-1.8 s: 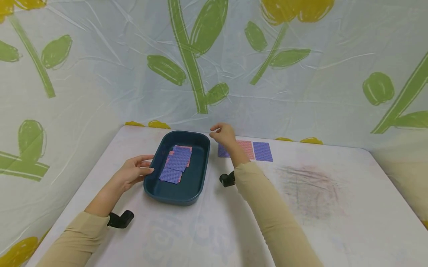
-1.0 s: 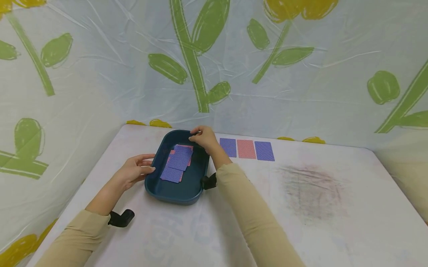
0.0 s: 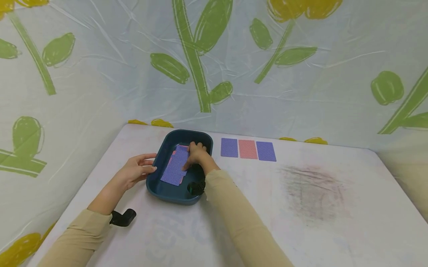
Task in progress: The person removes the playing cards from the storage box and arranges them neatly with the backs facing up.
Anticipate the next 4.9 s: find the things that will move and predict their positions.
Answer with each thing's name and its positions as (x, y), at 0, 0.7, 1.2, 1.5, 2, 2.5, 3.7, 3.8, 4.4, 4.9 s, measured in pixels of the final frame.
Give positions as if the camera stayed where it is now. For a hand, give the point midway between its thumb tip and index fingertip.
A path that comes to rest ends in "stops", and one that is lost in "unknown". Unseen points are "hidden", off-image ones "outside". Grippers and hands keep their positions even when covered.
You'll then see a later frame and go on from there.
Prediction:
blue-backed playing card: (179, 160) (182, 157) (182, 154) (182, 153) (184, 151) (188, 148) (205, 145) (207, 145) (221, 143) (235, 141)
right hand: (193, 160) (195, 152) (195, 147) (194, 146) (196, 143) (200, 140) (217, 135) (219, 135) (234, 134) (248, 133)

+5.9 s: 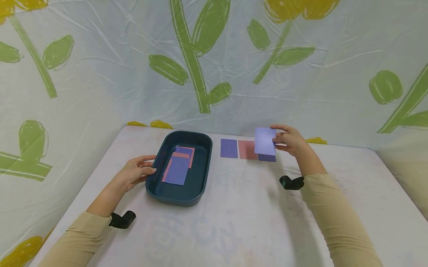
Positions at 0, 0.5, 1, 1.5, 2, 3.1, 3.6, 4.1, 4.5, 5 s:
blue-backed playing card: (265, 141) (280, 145) (286, 153) stops
right hand: (278, 133) (292, 136) (299, 145) (300, 147) (299, 146) (296, 146) (277, 138) (248, 138) (223, 138) (199, 142)

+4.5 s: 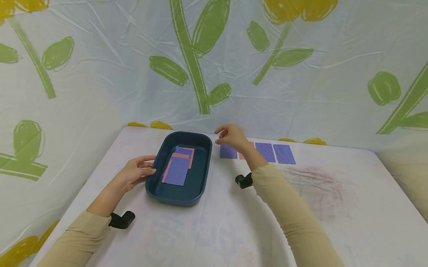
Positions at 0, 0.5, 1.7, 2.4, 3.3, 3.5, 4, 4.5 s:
blue-backed playing card: (177, 171) (177, 171) (176, 172) (178, 168) (179, 158) (181, 156) (188, 153) (197, 151)
right hand: (223, 138) (199, 142) (189, 167) (191, 162) (192, 149) (194, 147) (201, 143) (210, 142)

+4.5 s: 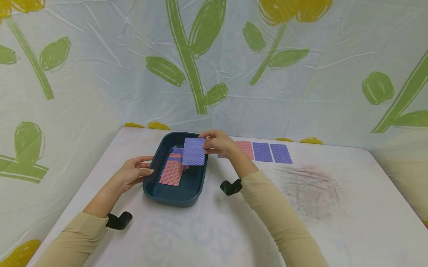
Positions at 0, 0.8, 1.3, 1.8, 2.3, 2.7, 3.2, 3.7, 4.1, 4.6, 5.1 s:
blue-backed playing card: (194, 151) (208, 157) (213, 161) (220, 166) (223, 171) stops
right hand: (208, 142) (223, 148) (229, 152) (235, 158) (239, 163) (238, 163) (236, 163) (236, 163) (231, 156) (214, 147) (195, 146)

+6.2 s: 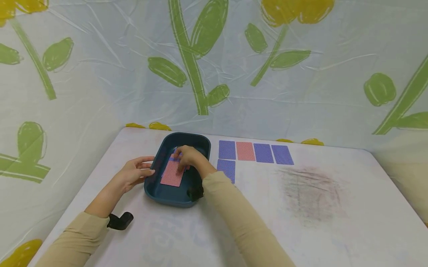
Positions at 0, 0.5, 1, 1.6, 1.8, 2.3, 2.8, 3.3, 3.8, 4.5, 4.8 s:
red-backed playing card: (173, 174) (173, 174) (171, 176) (170, 173) (171, 172) (176, 169) (182, 166) (194, 165) (204, 166) (217, 167) (223, 168)
right hand: (183, 166) (187, 170) (185, 167) (184, 165) (184, 162) (188, 158) (195, 154) (206, 154) (216, 155) (230, 156) (236, 158)

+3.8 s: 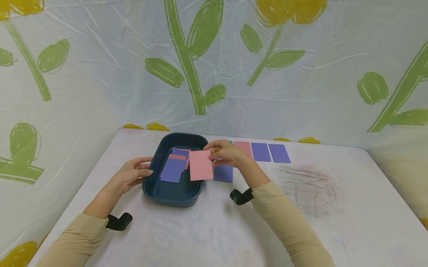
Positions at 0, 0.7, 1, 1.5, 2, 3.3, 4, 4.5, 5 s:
red-backed playing card: (201, 165) (215, 166) (220, 167) (232, 170) (239, 172) (244, 172) stops
right hand: (213, 154) (227, 155) (233, 157) (245, 160) (252, 162) (255, 164) (254, 164) (253, 164) (240, 152)

